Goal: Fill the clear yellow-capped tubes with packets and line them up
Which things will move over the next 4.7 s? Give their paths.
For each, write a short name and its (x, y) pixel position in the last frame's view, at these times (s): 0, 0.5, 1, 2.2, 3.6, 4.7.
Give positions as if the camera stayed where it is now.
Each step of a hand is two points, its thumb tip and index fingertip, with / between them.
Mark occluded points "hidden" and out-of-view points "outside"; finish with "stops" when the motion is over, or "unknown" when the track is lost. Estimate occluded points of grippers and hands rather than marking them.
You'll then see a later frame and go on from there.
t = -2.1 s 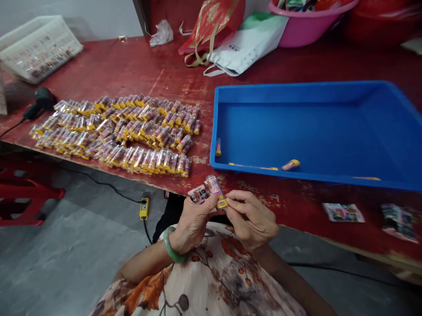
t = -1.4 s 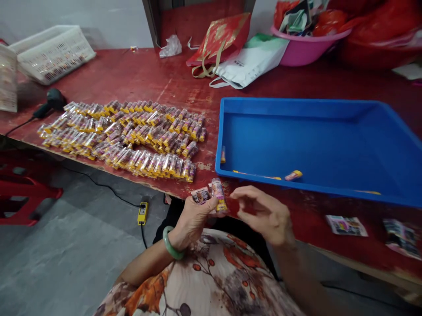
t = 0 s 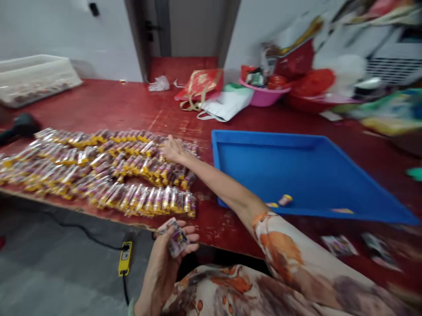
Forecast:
bunch of printed plastic packets: (174, 237) (217, 227) (235, 227) (223, 232) (221, 230) (229, 245)
clear yellow-capped tube: (284, 201) (286, 208) (288, 221) (266, 253) (244, 247) (243, 243)
left hand: (181, 226)/(184, 225) (233, 228)/(225, 223) (253, 232)/(243, 222) (240, 230)/(231, 222) (239, 234)/(232, 228) (259, 258)/(248, 246)
right hand: (161, 148)/(167, 148) (284, 190)/(297, 196) (303, 215)/(299, 212) (280, 262)/(278, 253) (250, 263)/(250, 262) (265, 260)/(260, 261)

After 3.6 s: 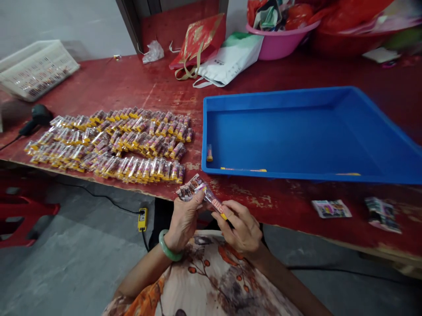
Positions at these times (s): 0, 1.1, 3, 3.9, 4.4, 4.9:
bunch of printed plastic packets: (191, 189) (195, 200) (128, 189) (184, 184) (183, 179) (187, 177)
clear yellow-capped tube: (210, 153) (210, 153) (210, 153) (210, 153) (220, 150) (217, 190)
left hand: (204, 191)/(203, 188) (217, 208)/(214, 201) (129, 183)/(136, 182) (194, 182)/(193, 179) (192, 176)/(192, 172) (196, 171)/(197, 174)

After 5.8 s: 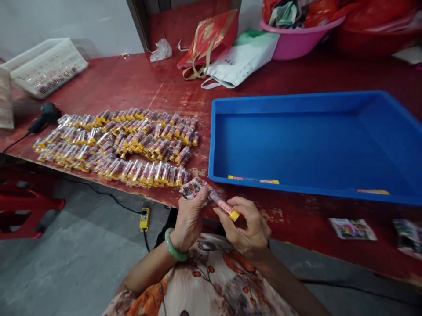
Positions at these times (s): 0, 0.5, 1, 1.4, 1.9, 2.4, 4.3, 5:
bunch of printed plastic packets: (193, 190) (200, 199) (204, 204) (202, 205) (196, 205) (169, 203) (102, 193) (157, 192)
clear yellow-capped tube: (224, 205) (217, 201) (220, 206) (218, 206) (211, 205) (180, 202) (129, 139) hidden
left hand: (207, 187)/(205, 187) (219, 205)/(217, 198) (225, 216)/(220, 208) (224, 216)/(220, 208) (219, 221)/(216, 207) (184, 217)/(188, 206) (106, 185)/(109, 186) (169, 191)/(166, 185)
right hand: (219, 210)/(230, 210) (218, 214)/(230, 204) (216, 217)/(231, 211) (214, 215)/(229, 212) (209, 220)/(219, 206) (177, 194)/(180, 188) (120, 129)/(125, 130) (251, 169)/(246, 167)

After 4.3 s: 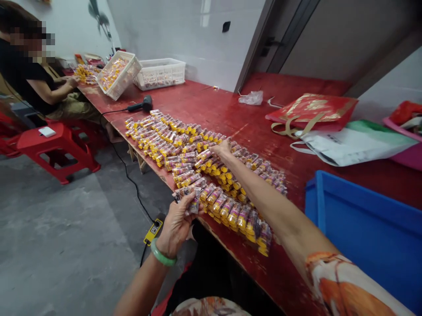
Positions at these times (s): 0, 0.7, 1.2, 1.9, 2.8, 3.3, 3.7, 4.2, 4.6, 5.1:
bunch of printed plastic packets: (187, 198) (266, 245) (302, 265) (376, 312) (344, 302) (316, 291) (320, 292) (316, 290) (313, 291) (324, 302)
clear yellow-capped tube: (349, 284) (349, 284) (389, 273) outside outside outside outside outside outside outside
left hand: (196, 193)/(195, 195) (291, 257)/(272, 241) (331, 282)/(311, 261) outside outside/(358, 306) (345, 293)/(321, 287) (360, 302)/(328, 294) (355, 303)/(327, 300) (354, 309)/(328, 296) outside/(350, 314)
right hand: (210, 142)/(213, 145) (394, 295)/(375, 282) (392, 285)/(374, 271) outside outside outside outside outside outside outside

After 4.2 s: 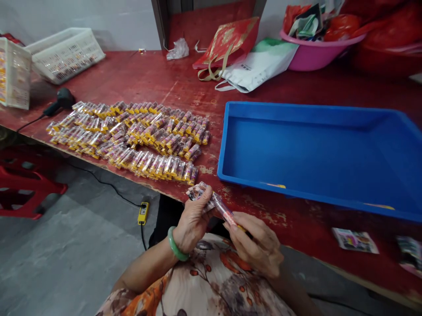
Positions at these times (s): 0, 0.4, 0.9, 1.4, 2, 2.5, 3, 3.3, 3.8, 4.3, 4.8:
bunch of printed plastic packets: (198, 193) (198, 194) (196, 197) (202, 203) (201, 200) (200, 199) (206, 205) (204, 204) (198, 206) (171, 197) (141, 205)
clear yellow-capped tube: (227, 214) (225, 210) (214, 203) (219, 204) (217, 202) (215, 200) (222, 208) (220, 210) (213, 211) (183, 199) (125, 143)
left hand: (212, 188)/(210, 195) (213, 192)/(212, 193) (216, 203)/(215, 195) (230, 215)/(225, 208) (217, 206)/(219, 207) (215, 202)/(219, 203) (222, 211)/(228, 216) (219, 212)/(225, 218) (212, 213)/(218, 219) (175, 199)/(189, 206) (144, 200)/(157, 202)
right hand: (230, 229)/(228, 228) (227, 219)/(227, 218) (231, 212)/(226, 206) (232, 216)/(226, 216) (230, 215)/(226, 212) (230, 217)/(225, 214) (232, 194)/(228, 178) (220, 195)/(217, 191) (214, 197)/(211, 193) (183, 182)/(184, 178) (123, 138)/(126, 138)

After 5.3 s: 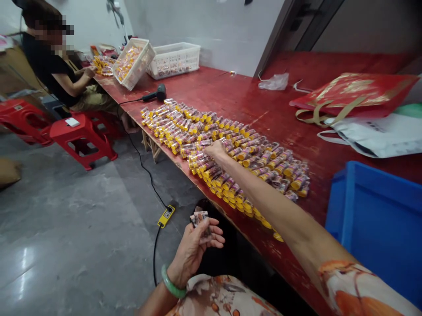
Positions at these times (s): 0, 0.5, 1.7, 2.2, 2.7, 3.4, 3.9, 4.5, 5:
bunch of printed plastic packets: (200, 222) (245, 242) (350, 276) (374, 284) (347, 277) (312, 265) (302, 261) (302, 265) (301, 266)
left hand: (210, 217)/(218, 222) (262, 245)/(257, 243) (390, 304)/(357, 294) (417, 310)/(388, 296) (389, 304)/(364, 285) (342, 271)/(323, 256) (323, 260)/(307, 249) (323, 262)/(312, 255) (321, 260)/(313, 257)
right hand: (199, 147)/(203, 150) (420, 221)/(401, 217) outside outside unknown

